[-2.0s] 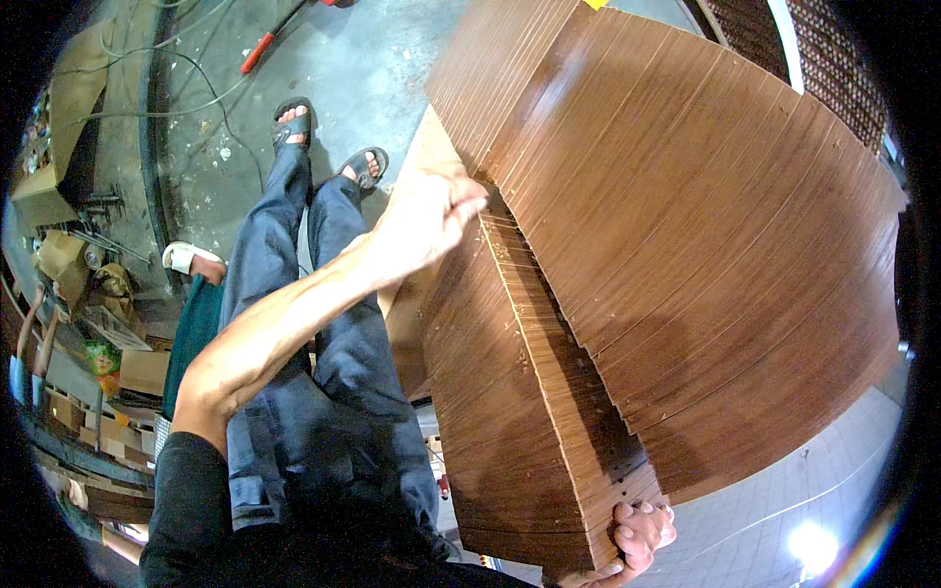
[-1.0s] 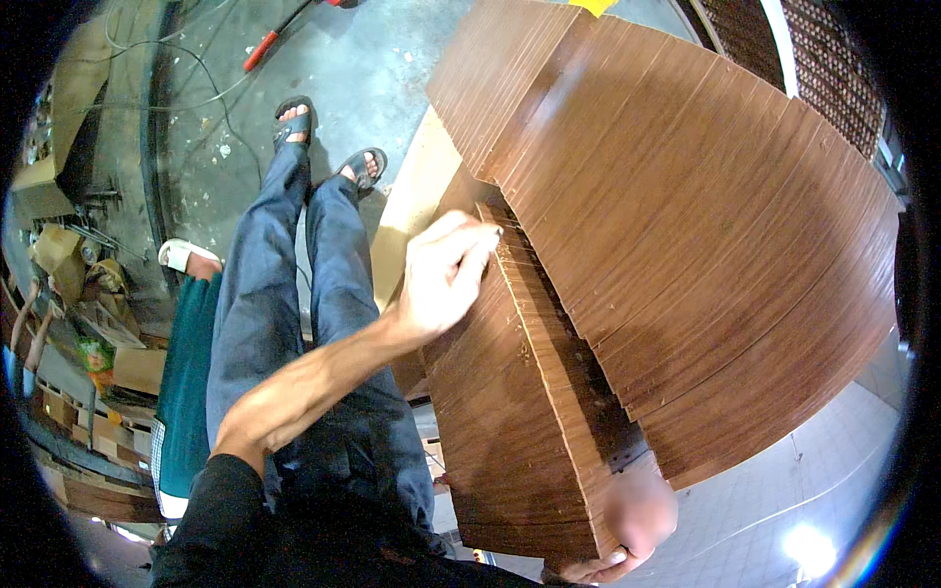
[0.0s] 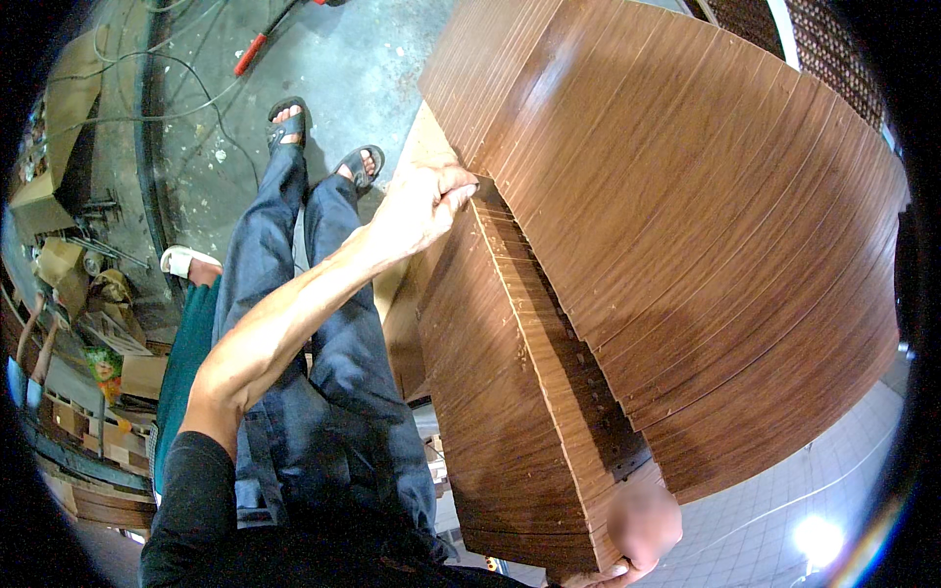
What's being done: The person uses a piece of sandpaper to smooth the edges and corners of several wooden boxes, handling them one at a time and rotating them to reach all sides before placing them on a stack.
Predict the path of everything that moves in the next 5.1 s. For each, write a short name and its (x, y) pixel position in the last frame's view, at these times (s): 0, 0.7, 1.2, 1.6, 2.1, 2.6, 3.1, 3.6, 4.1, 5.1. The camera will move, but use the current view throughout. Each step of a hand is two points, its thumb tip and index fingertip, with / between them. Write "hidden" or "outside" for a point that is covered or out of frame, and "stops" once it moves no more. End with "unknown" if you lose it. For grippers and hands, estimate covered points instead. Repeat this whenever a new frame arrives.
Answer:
thin metal scraper blade: (475, 185) (505, 218) (485, 199) (470, 186) (475, 203) (486, 220) (500, 242) (511, 281) (540, 379) (521, 307)
left hand: (470, 190)/(470, 187) (494, 229)/(490, 226) (502, 267)/(500, 267) (465, 188)/(468, 184) (472, 212)/(473, 205) (493, 267)/(497, 262) (499, 250)/(494, 244) (504, 291)/(508, 281) (521, 370)/(529, 362) (530, 345)/(531, 328)
right hand: (609, 572)/(632, 525) (613, 569)/(632, 528) (614, 561)/(632, 518) (613, 566)/(633, 523) (612, 567)/(634, 520) (605, 571)/(623, 529) (604, 562)/(618, 523) (610, 555)/(621, 518) (611, 560)/(622, 518) (606, 551)/(611, 508)

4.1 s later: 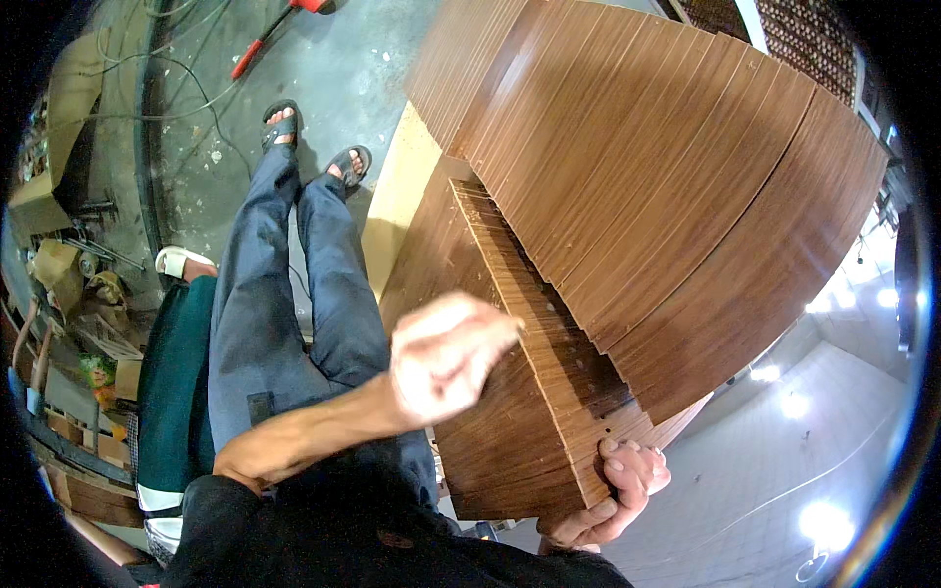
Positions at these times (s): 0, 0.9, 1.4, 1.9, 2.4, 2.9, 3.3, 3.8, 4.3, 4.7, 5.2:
thin metal scraper blade: (518, 325) (496, 257) (516, 298) (566, 399) (546, 334) (527, 299) (535, 310) (497, 237) (468, 199) (448, 174) hidden
left hand: (500, 317)/(506, 309) (506, 291)/(506, 277) (506, 310)/(511, 299) (552, 403)/(564, 393) (536, 333)/(535, 322) (520, 306)/(518, 296) (525, 318)/(526, 307) (491, 242)/(492, 235) (485, 260)/(488, 250) (446, 177)/(446, 175) (466, 211)/(462, 210)
right hand: (604, 506)/(610, 465) (597, 495)/(598, 455) (596, 488)/(602, 449) (598, 496)/(606, 451) (600, 493)/(609, 448) (597, 492)/(603, 451) (599, 488)/(607, 446) (600, 502)/(611, 456) (613, 500)/(618, 454) (604, 507)/(617, 463) (603, 508)/(613, 461)

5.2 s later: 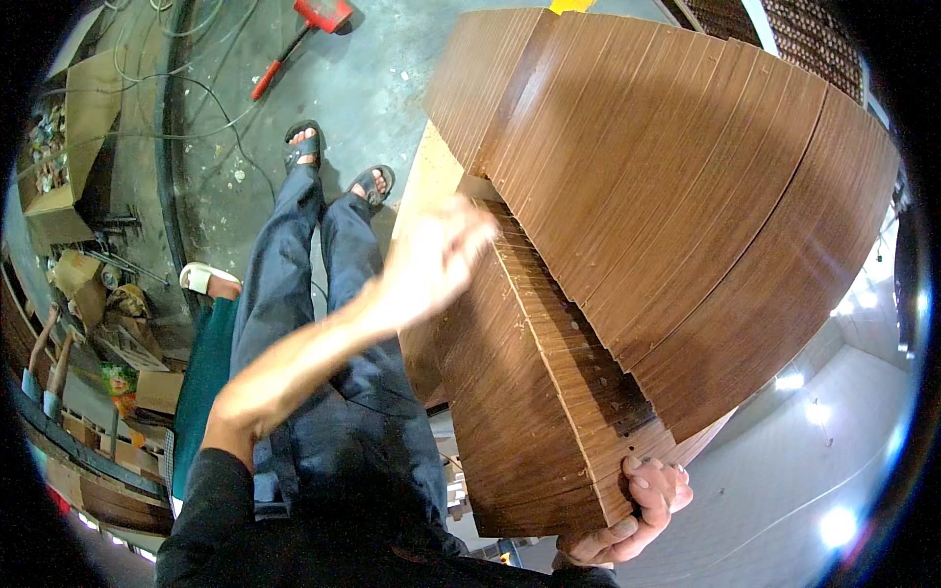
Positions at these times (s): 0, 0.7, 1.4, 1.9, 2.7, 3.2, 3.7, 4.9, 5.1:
thin metal scraper blade: hidden hidden hidden (611, 582) hidden hidden (668, 533) (505, 426) (483, 316)
left hand: (487, 233)/(483, 231) (578, 515)/(604, 506) (578, 477)/(590, 466) (598, 576)/(611, 585) (551, 431)/(584, 380) (449, 204)/(460, 201) (462, 191)/(469, 197) (501, 409)/(533, 400) (430, 196)/(434, 171)
right hand: (622, 526)/(634, 479) (614, 490)/(643, 462) (617, 485)/(635, 451) (572, 579)/(612, 534) (684, 520)/(671, 506) (665, 548)/(692, 523) (649, 553)/(691, 522) (609, 484)/(625, 485) (650, 500)/(647, 487)

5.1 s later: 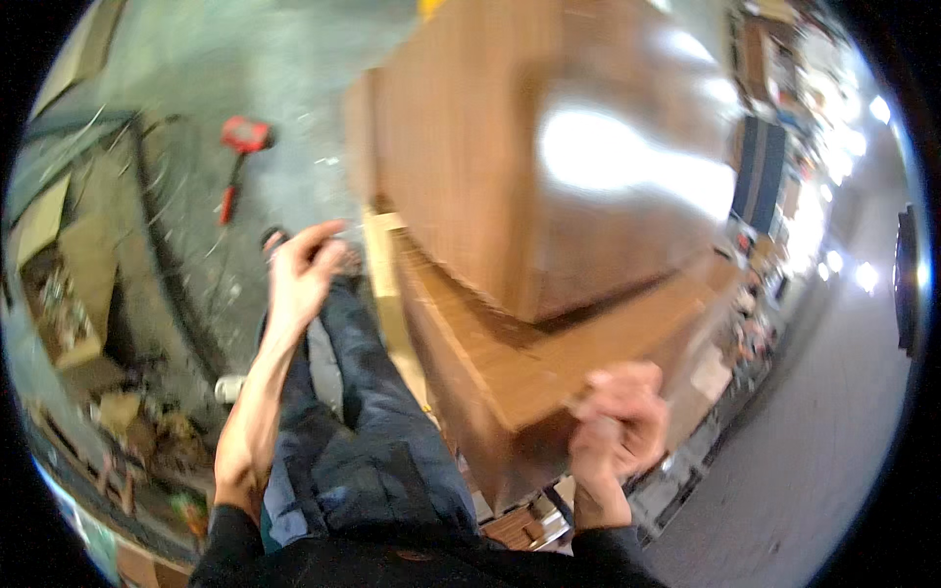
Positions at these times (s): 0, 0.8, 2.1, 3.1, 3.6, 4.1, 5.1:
thin metal scraper blade: (354, 299) (381, 230) (372, 238) (480, 403) (487, 416) (483, 392) (281, 386)
left hand: (337, 244)/(338, 226) (382, 232)/(382, 231) (380, 239)/(379, 242) (490, 414)/(488, 395) (498, 413)/(497, 404) (487, 391)/(483, 379) (273, 365)/(279, 367)
right hand: (600, 416)/(603, 406) (624, 463)/(636, 438) (615, 441)/(628, 433) (561, 408)/(560, 382) (543, 399)/(541, 377) (547, 392)/(548, 374) (519, 375)/(530, 359)

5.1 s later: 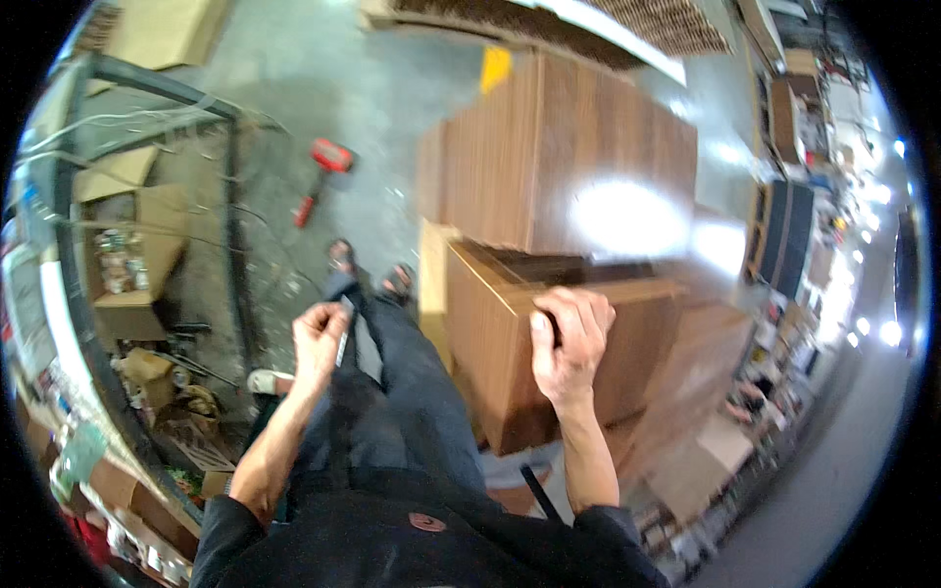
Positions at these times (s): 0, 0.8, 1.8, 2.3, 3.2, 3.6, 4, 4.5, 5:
thin metal scraper blade: (344, 332) (273, 274) (241, 280) (258, 285) (300, 228) (328, 195) (539, 161) (563, 137) (542, 126)
left hand: (344, 314)/(347, 317) (273, 288)/(278, 279) (227, 271)/(231, 266) (246, 273)/(251, 267) (214, 297)/(217, 293) (363, 177)/(362, 177) (561, 166)/(559, 162) (593, 153)/(594, 136) (396, 202)/(392, 212)
right hand: (538, 317)/(547, 307) (527, 290)/(543, 280) (518, 274)/(534, 258) (500, 288)/(515, 278) (451, 320)/(457, 318) (442, 417)/(450, 419) (388, 424)/(393, 425) (394, 434)/(392, 430) (436, 410)/(434, 407)

